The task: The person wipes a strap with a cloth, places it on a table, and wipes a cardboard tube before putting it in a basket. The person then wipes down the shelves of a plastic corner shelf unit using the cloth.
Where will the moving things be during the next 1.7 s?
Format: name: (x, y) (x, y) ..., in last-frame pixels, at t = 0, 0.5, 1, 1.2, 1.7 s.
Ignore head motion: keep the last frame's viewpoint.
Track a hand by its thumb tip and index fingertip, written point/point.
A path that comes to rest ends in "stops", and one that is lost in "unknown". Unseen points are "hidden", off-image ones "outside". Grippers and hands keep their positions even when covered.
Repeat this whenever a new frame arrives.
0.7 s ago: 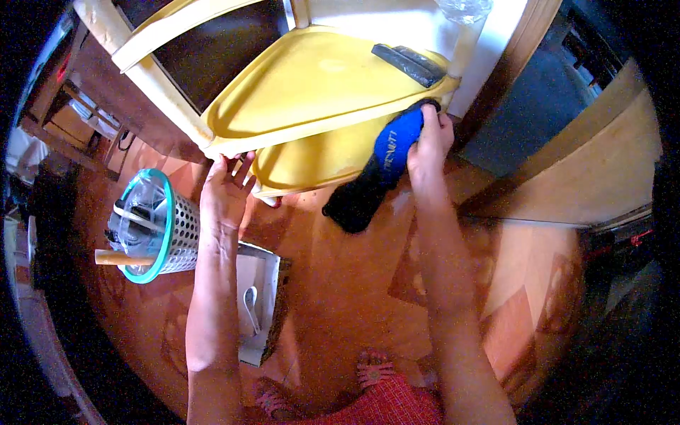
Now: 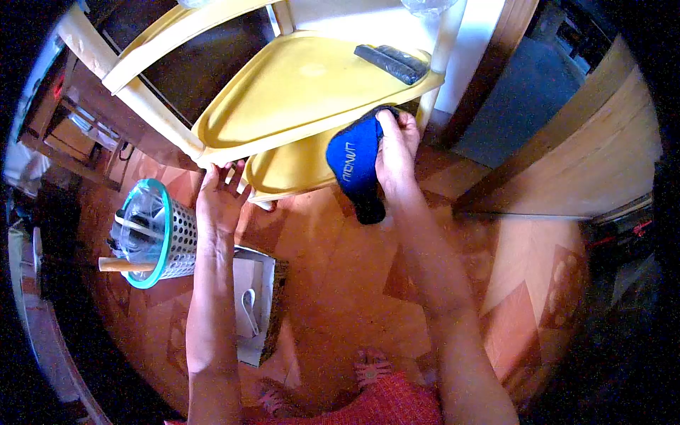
blue and black cloth: (359, 161) (356, 161) (405, 146) (409, 138) (423, 134)
right hand: (377, 110)/(392, 111) (359, 123)/(378, 126) (417, 102)/(424, 105) (437, 87)/(446, 90) (448, 81)/(452, 84)

